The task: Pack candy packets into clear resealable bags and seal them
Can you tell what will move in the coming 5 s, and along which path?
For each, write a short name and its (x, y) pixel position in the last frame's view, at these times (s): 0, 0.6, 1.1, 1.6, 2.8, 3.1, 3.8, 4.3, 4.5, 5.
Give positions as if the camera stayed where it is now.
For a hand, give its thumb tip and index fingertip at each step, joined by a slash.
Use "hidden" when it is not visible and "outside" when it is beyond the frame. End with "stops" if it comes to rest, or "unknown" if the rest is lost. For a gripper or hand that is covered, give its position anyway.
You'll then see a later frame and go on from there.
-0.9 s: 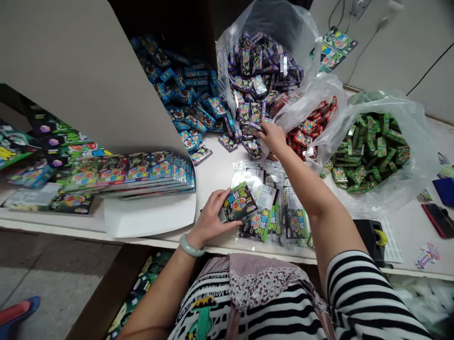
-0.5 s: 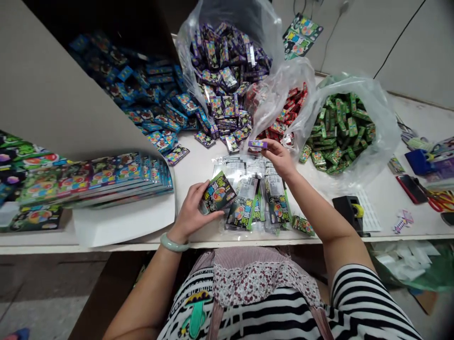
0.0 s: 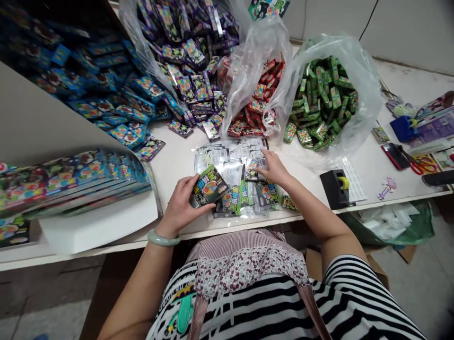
clear resealable bag with black and green card: (209, 186) (219, 189) (225, 193) (211, 189) (171, 204) (178, 187) (208, 186) (224, 193) (219, 188) (229, 203)
purple candy packet: (254, 167) (242, 179) hidden hidden hidden hidden hidden hidden hidden hidden
blue candy packet: hidden hidden hidden hidden (179, 141) (230, 170) (240, 159) (238, 179) (233, 176) (228, 183)
left hand: (213, 203)/(200, 173) (219, 207)/(211, 174) (222, 211)/(220, 179) (219, 207)/(207, 175) (177, 227)/(164, 191) (192, 203)/(172, 175) (213, 204)/(199, 173) (223, 212)/(217, 178) (225, 208)/(211, 175) (222, 202)/(211, 179)
right hand: (255, 171)/(257, 153) (248, 190)/(234, 168) (246, 201)/(230, 180) (226, 187)/(216, 176) (187, 139)/(190, 135) (235, 178)/(231, 170) (241, 175)/(231, 150) (245, 200)/(228, 182) (235, 198)/(228, 171) (240, 189)/(235, 179)

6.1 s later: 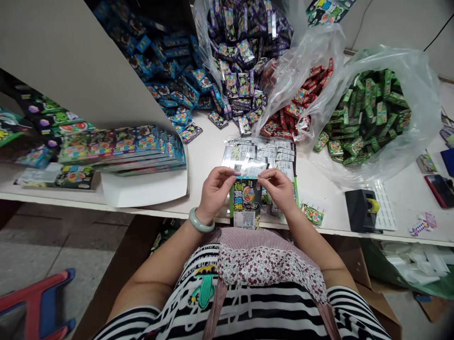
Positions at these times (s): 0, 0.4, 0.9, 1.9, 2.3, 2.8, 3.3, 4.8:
clear resealable bag with black and green card: (247, 198) (246, 201) (241, 204) (254, 193) (268, 206) stops
white sticker sheet: (312, 202) (312, 202) (312, 202) (312, 202) (310, 202) (309, 203) (312, 203) (324, 183)
left hand: (234, 178)/(234, 172) (239, 184)/(238, 183) (239, 186)/(236, 188) (239, 173)/(238, 170) (284, 196)/(291, 192) (288, 192)/(292, 187) (296, 191)/(298, 187) (307, 174)/(304, 164)
right hand: (258, 180)/(259, 180) (253, 186)/(258, 184) (250, 187)/(256, 188) (311, 189)/(309, 184) (325, 207)/(328, 200) (324, 206)/(324, 203) (328, 206)/(331, 200) (326, 186)/(325, 178)

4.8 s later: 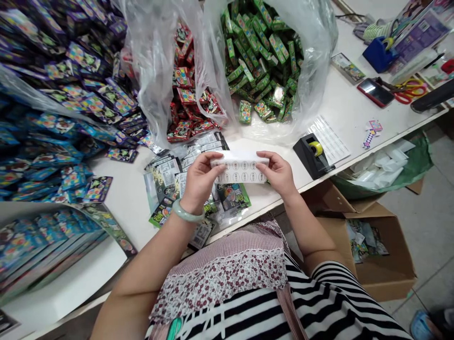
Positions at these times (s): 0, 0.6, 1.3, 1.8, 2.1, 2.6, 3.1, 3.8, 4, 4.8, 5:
white sticker sheet: (240, 169) (235, 192) (230, 195) (230, 197) (231, 198) (231, 195) (235, 196) (267, 179) (269, 181) (268, 185) (268, 185)
left hand: (227, 166)/(220, 157) (214, 173)/(211, 174) (217, 178)/(210, 178) (218, 180)/(214, 181) (217, 178)/(212, 180) (225, 184)/(221, 183) (222, 180)/(219, 181) (256, 173)/(254, 170) (258, 175)/(261, 173) (256, 174)/(260, 165) (180, 181)/(178, 171)
right hand: (254, 165)/(254, 154) (251, 168)/(253, 169) (246, 174)/(252, 175) (240, 181)/(247, 181) (240, 179)/(247, 180) (238, 184)/(243, 184) (256, 176)/(257, 161) (281, 186)/(271, 179) (280, 189)/(272, 182) (293, 160)/(293, 160) (271, 179)/(273, 179)

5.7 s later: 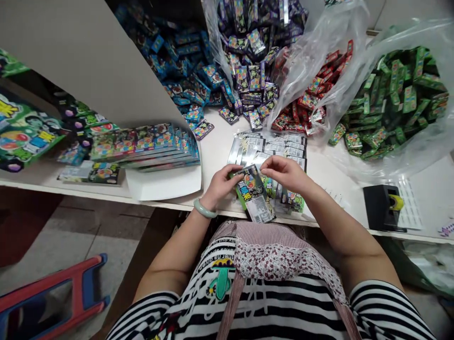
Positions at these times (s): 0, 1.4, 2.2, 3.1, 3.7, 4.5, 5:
clear resealable bag with black and green card: (254, 194) (273, 199) (272, 199) (270, 197) hidden (91, 137) hidden
blue candy packet: hidden (274, 180) hidden (262, 179) (26, 138) hidden hidden
clear resealable bag with black and green card: (291, 195) (291, 195) (291, 195) (291, 195) (291, 195) (291, 195) (290, 186)
left hand: (243, 176)/(243, 169) (263, 189)/(269, 186) (266, 181)/(267, 183) (270, 182)/(263, 175) (50, 156)/outside (175, 147)/(174, 136) (270, 194)/(270, 170)
right hand: (260, 172)/(263, 172) (285, 188)/(278, 179) (268, 176)/(274, 179) (267, 174)/(273, 171) (281, 162)/(280, 162) (272, 179)/(272, 178) (282, 178)/(286, 155)

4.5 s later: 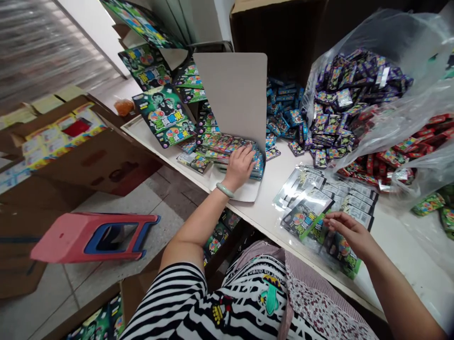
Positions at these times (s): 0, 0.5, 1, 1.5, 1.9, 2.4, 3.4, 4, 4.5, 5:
clear resealable bag with black and green card: (343, 244) (343, 237) (348, 239) (347, 219) (339, 204) (323, 209) (324, 238) (324, 237) (319, 239) (319, 236)
left hand: (254, 162)/(256, 154) (317, 235)/(323, 210) (339, 221)/(337, 217) (330, 209)/(332, 209) (319, 200)/(327, 193) (325, 200)/(319, 197) (324, 211)/(316, 208) (333, 214)/(323, 210) (324, 222)/(326, 217) (316, 212)/(315, 208)
right hand: (329, 220)/(327, 219) (335, 224)/(346, 201) (360, 213)/(364, 216) (360, 227)/(349, 219) (357, 204)/(347, 197) (335, 216)/(335, 216) (349, 224)/(349, 220) (340, 221)/(346, 223) (339, 232)/(343, 234) (430, 275)/(424, 268)

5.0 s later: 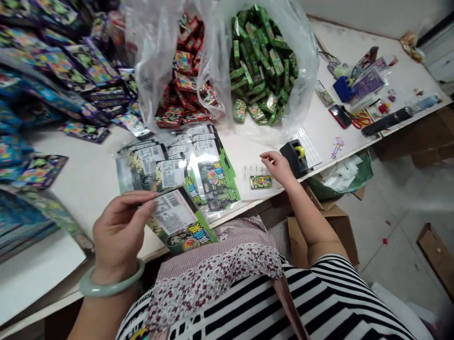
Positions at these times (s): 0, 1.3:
clear resealable bag with black and green card: (179, 219) (173, 227)
left hand: (155, 203)/(149, 200) (155, 201)/(159, 201)
right hand: (261, 161)/(258, 159) (163, 194)/(168, 194)

